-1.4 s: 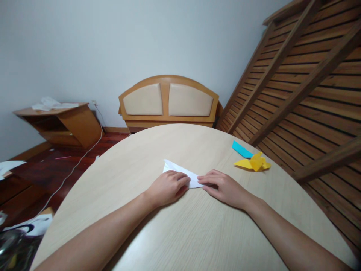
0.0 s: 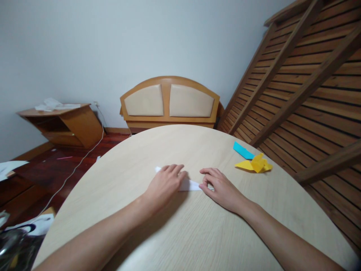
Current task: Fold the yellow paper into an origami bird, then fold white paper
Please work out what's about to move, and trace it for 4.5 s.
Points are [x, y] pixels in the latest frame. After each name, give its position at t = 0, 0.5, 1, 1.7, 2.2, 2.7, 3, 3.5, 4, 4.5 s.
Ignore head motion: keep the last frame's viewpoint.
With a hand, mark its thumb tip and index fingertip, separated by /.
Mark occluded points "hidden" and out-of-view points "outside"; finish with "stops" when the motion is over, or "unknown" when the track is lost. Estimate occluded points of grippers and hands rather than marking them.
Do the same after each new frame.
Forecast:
white folded paper: [182, 182] [178, 175] [180, 175] [182, 176] [184, 176] [182, 175] [181, 175] [184, 178] [185, 179] [186, 183]
left hand: [180, 183]/[185, 176] [196, 199]/[198, 180] [179, 177]/[172, 165] [189, 184]/[188, 170] [189, 184]/[189, 171] [186, 177]/[187, 175] [182, 175]/[187, 176] [187, 179]/[190, 180] [187, 179]/[191, 179] [186, 183]/[192, 181]
right hand: [201, 185]/[206, 189] [195, 194]/[190, 178] [190, 202]/[189, 179] [203, 203]/[204, 181] [208, 182]/[209, 183] [204, 179]/[205, 180] [203, 177]/[204, 180] [203, 180]/[200, 183] [202, 183]/[200, 186] [202, 186]/[199, 187]

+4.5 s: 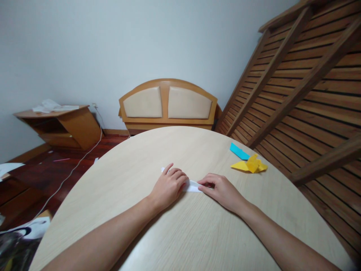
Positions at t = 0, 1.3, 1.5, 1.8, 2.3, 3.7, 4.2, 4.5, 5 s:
white folded paper: [184, 183] [182, 181] [182, 180] [182, 180] [179, 177] [178, 176] [174, 177] stops
left hand: [183, 183]/[189, 181] [181, 190]/[187, 188] [179, 187]/[188, 188] [179, 187]/[187, 187] [170, 182]/[178, 178] [172, 182]/[174, 170] [191, 202]/[193, 182] [192, 206]/[195, 185] [191, 205]/[195, 186]
right hand: [199, 187]/[197, 187] [206, 193]/[197, 195] [203, 192]/[196, 194] [203, 192]/[194, 194] [203, 193]/[194, 195] [203, 194]/[193, 194] [202, 195]/[189, 192] [209, 192]/[204, 196] [214, 192]/[215, 195]

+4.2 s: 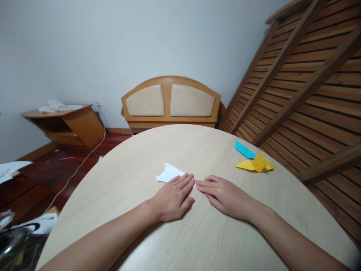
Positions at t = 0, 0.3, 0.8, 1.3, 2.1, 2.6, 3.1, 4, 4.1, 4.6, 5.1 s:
white folded paper: [178, 176] [179, 177] [179, 177] [179, 176] [196, 182] [201, 187] [206, 188] [211, 192] [213, 192] [211, 188] [208, 193]
left hand: [195, 201]/[197, 181] [196, 205]/[199, 184] [196, 205]/[199, 185] [192, 198]/[199, 186] [189, 187]/[197, 186] [189, 191]/[194, 190] [191, 183]/[192, 185] [189, 189]/[194, 189] [187, 187]/[191, 187] [185, 186]/[188, 187] [183, 187]/[189, 190]
right hand: [207, 195]/[193, 191] [213, 191]/[209, 195] [219, 192]/[220, 195] [216, 188]/[214, 192] [203, 189]/[196, 185] [207, 186]/[204, 190] [213, 189]/[209, 187] [217, 193]/[218, 195] [220, 192]/[220, 191] [211, 185]/[213, 180] [208, 189]/[207, 192]

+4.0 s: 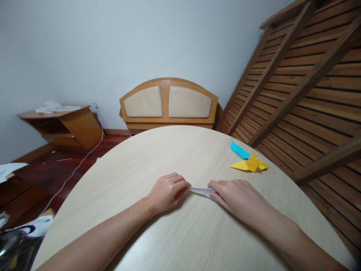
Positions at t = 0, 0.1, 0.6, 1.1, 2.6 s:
white folded paper: [206, 192] [208, 191] [207, 188] [204, 193] [205, 180]
left hand: [185, 189]/[190, 189] [183, 187]/[188, 187] [182, 186]/[184, 188] [180, 188]/[186, 190] [188, 197]/[189, 196]
right hand: [213, 193]/[214, 195] [215, 192]/[215, 191] [207, 185]/[209, 180] [204, 189]/[203, 192] [189, 205]/[189, 182]

